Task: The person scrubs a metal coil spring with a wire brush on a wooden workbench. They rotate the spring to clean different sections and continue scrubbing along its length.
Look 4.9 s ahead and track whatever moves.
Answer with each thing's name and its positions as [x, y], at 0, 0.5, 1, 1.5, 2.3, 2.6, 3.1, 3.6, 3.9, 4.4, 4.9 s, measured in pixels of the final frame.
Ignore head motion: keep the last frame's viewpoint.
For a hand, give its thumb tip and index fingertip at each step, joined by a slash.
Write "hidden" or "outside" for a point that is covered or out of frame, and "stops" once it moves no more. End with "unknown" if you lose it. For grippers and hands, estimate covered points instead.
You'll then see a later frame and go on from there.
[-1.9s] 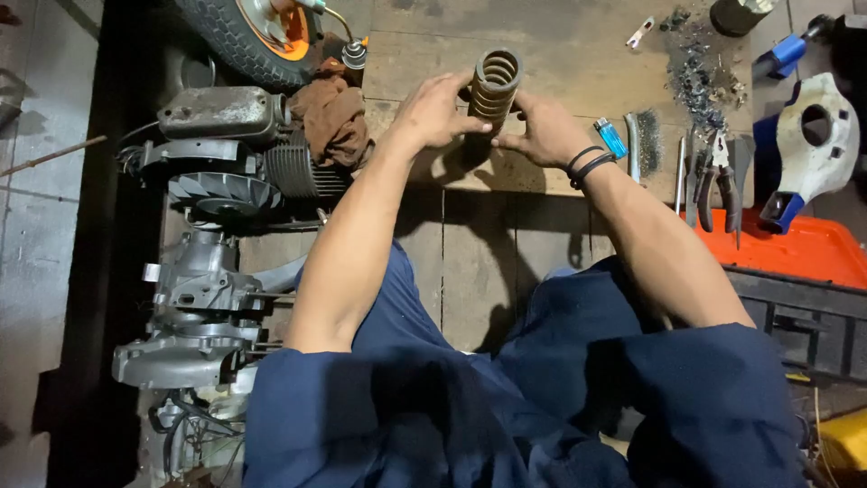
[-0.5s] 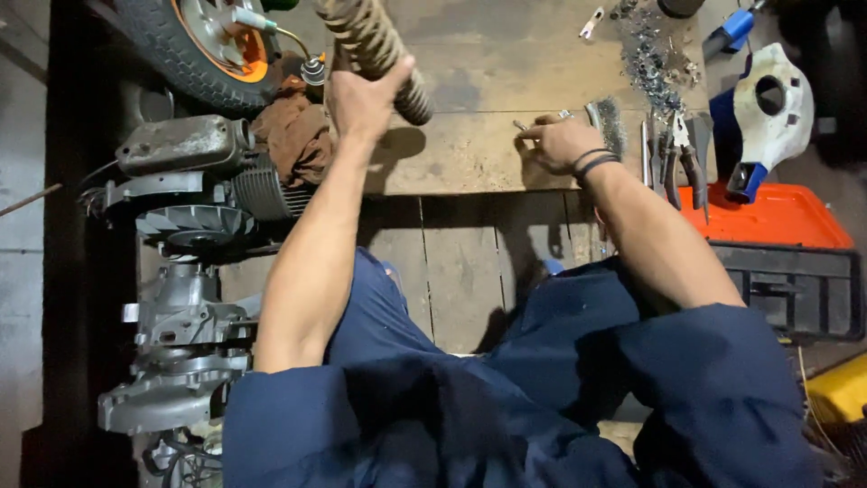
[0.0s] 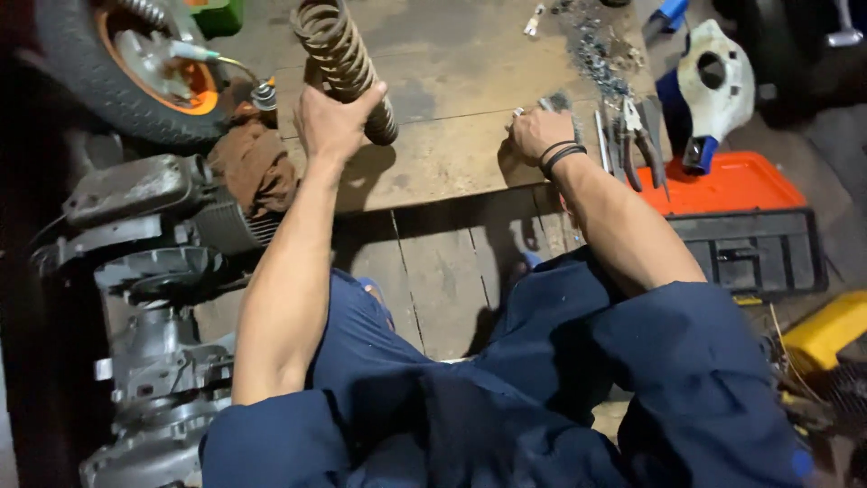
rusty metal coil spring: [348, 75] [383, 71] [367, 70] [348, 74] [328, 84] [324, 83] [313, 85] [300, 88] [275, 82] [257, 95] [255, 100]
small dark brush: [653, 133] [661, 137] [664, 138] [603, 99] [511, 175] [495, 185] [476, 188] [462, 181] [453, 167] [436, 170] [423, 168]
small metal bolt: [516, 117] [527, 135] stops
left hand: [383, 84]/[344, 82] [414, 85]/[369, 70] [397, 74]/[364, 83] [376, 75]/[330, 89] [351, 78]/[309, 92] [346, 77]/[303, 92] [331, 78]/[290, 93] [316, 78]/[278, 93] [295, 79]/[250, 91] [279, 84]/[241, 100] [276, 90]/[238, 102]
right hand: [525, 136]/[523, 141] [672, 140]/[677, 137] [678, 166]/[673, 164] [619, 117]/[614, 119] [553, 164]/[522, 151] [511, 182]/[506, 170] [514, 175]/[486, 170] [491, 169]/[475, 168] [478, 175]/[472, 159] [441, 184]/[457, 169] [430, 193]/[444, 171]

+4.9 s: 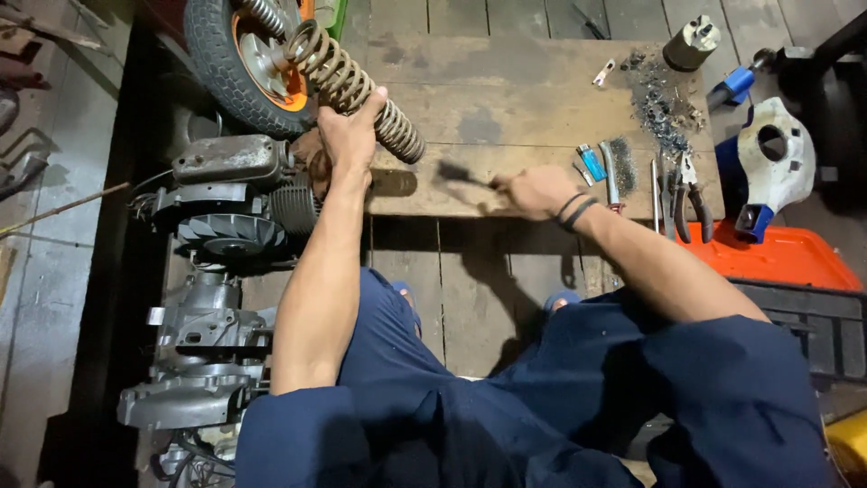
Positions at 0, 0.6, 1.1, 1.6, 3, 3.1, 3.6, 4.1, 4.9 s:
rusty metal coil spring: [359, 98] [362, 95] [357, 98] [351, 102] [394, 90] [395, 90] [395, 90] [405, 88] [414, 88]
small dark brush: [485, 183] [471, 176] [511, 146] [539, 145] [564, 187] [576, 171] [551, 165] [504, 158] [529, 136]
left hand: [381, 91]/[343, 99] [384, 89]/[347, 98] [378, 93]/[343, 101] [372, 96]/[336, 107] [417, 86]/[375, 93] [418, 87]/[377, 93] [419, 85]/[380, 92] [434, 88]/[391, 93] [443, 90]/[398, 91]
right hand: [486, 206]/[502, 191] [493, 186]/[489, 180] [517, 159]/[532, 167] [551, 156]/[558, 166] [591, 191]/[575, 184] [599, 172]/[603, 181] [563, 173]/[566, 174] [513, 169]/[523, 165] [541, 149]/[541, 158]

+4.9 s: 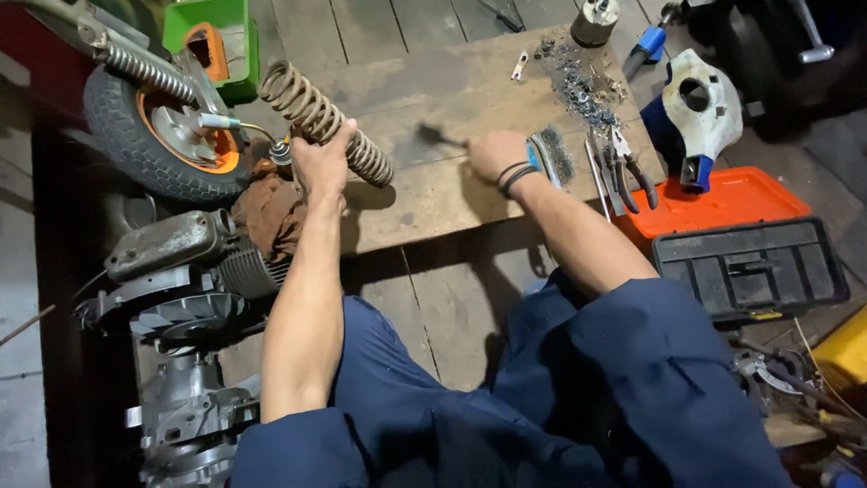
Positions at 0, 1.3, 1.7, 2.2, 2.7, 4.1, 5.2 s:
rusty metal coil spring: [331, 127] [317, 135] [332, 128] [353, 123] [360, 123] [461, 147] [479, 188]
small dark brush: [461, 144] [474, 101] [490, 123] [531, 138] [550, 129] [641, 168] [632, 167]
left hand: [358, 124]/[317, 133] [346, 136]/[302, 147] [362, 131]/[314, 130] [384, 133]/[336, 120] [389, 130]/[346, 121] [475, 177]/[455, 136] [477, 216]/[475, 178]
right hand: [475, 154]/[478, 162] [474, 108]/[486, 129] [502, 133]/[501, 135] [569, 141]/[566, 147] [574, 141]/[564, 144] [652, 189]/[661, 178] [580, 181]/[586, 176]

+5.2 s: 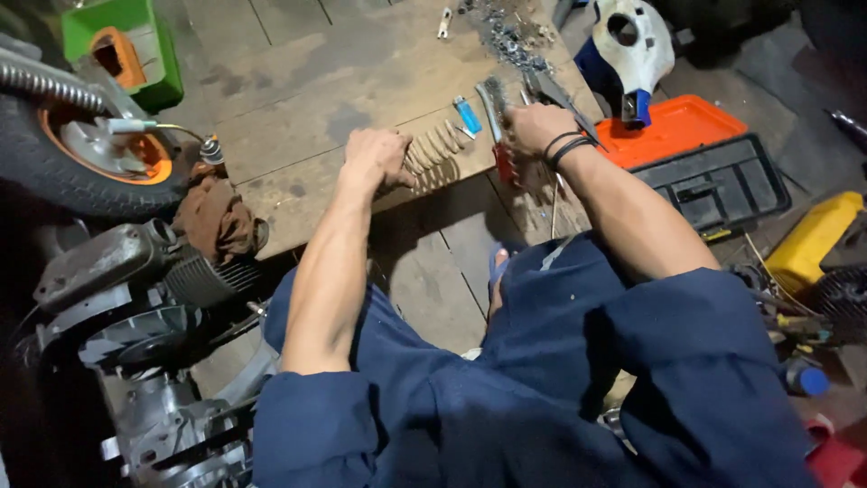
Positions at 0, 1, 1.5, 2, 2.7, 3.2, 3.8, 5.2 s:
rusty metal coil spring: [413, 159] [363, 162] [341, 163] [339, 172] [355, 158] [359, 165] [360, 169] [361, 175]
red-handled wire brush: [497, 130] [501, 114] [480, 105] [454, 107] [444, 110] [434, 120] [454, 114] [452, 118]
left hand: [417, 187]/[409, 148] [373, 165]/[359, 140] [316, 178]/[303, 177] [303, 191]/[296, 191] [364, 177]/[339, 147] [370, 186]/[341, 156] [351, 197]/[333, 164] [355, 203]/[332, 169]
right hand: [509, 133]/[516, 128] [502, 136]/[515, 122] [489, 119]/[490, 102] [464, 127]/[457, 107] [457, 129]/[452, 108] [447, 137]/[439, 117] [463, 131]/[460, 113] [465, 133]/[459, 114]

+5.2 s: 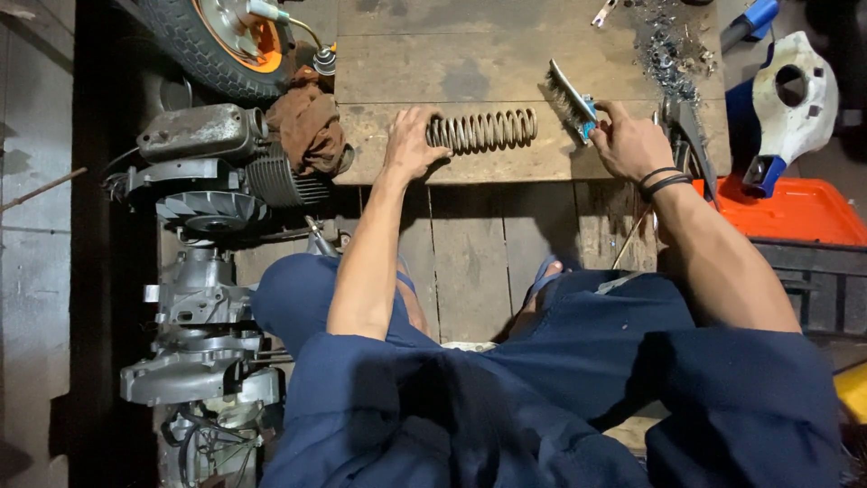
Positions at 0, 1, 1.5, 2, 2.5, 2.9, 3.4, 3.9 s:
rusty metal coil spring: [466, 133] [451, 130] [452, 132] [455, 138] [448, 131] [450, 128] [453, 130] [469, 105]
red-handled wire brush: [587, 111] [573, 102] [544, 109] [533, 115] stops
left hand: [449, 158]/[441, 117] [418, 149]/[406, 114] [420, 155]/[407, 121] [421, 160]/[410, 124] [419, 152]/[404, 117] [420, 151]/[404, 108] [422, 155]/[406, 115] [448, 96]/[423, 69]
right hand: [592, 131]/[593, 109] [580, 121]/[582, 99] [563, 136]/[555, 106] [559, 147]/[552, 112] [562, 145]/[555, 117] [565, 147]/[564, 116] [562, 155]/[560, 124] [562, 155]/[562, 121]

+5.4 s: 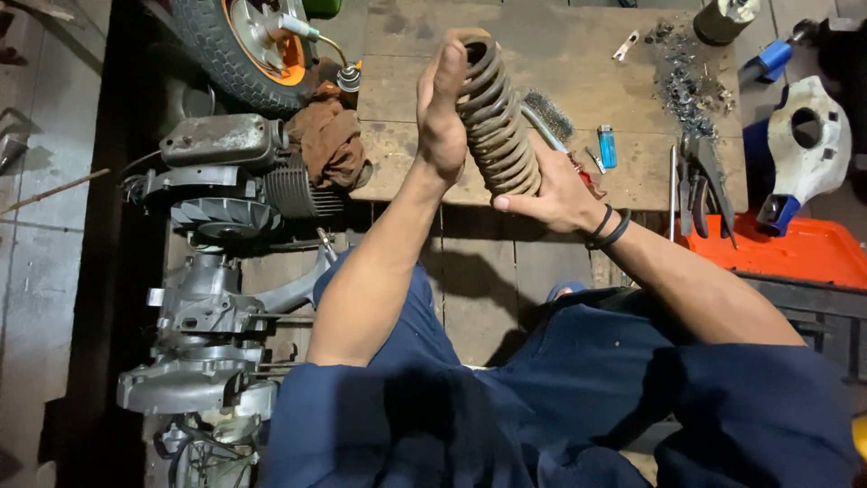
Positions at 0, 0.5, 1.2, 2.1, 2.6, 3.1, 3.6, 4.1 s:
rusty metal coil spring: [497, 129] [507, 138] [484, 125] [478, 133] [476, 135] [473, 129] [460, 126] [457, 125]
left hand: [455, 56]/[493, 53] [461, 49]/[503, 42] [437, 42]/[445, 57] [395, 52]/[441, 55] [388, 56]/[429, 59] [387, 52]/[405, 63] [339, 51]/[370, 64] [361, 48]/[382, 64]
right hand: [493, 201]/[497, 133] [507, 201]/[498, 128] [491, 201]/[510, 122] [499, 198]/[505, 135] [496, 195]/[509, 128] [506, 196]/[515, 120] [514, 194]/[526, 126] [511, 191]/[519, 128]

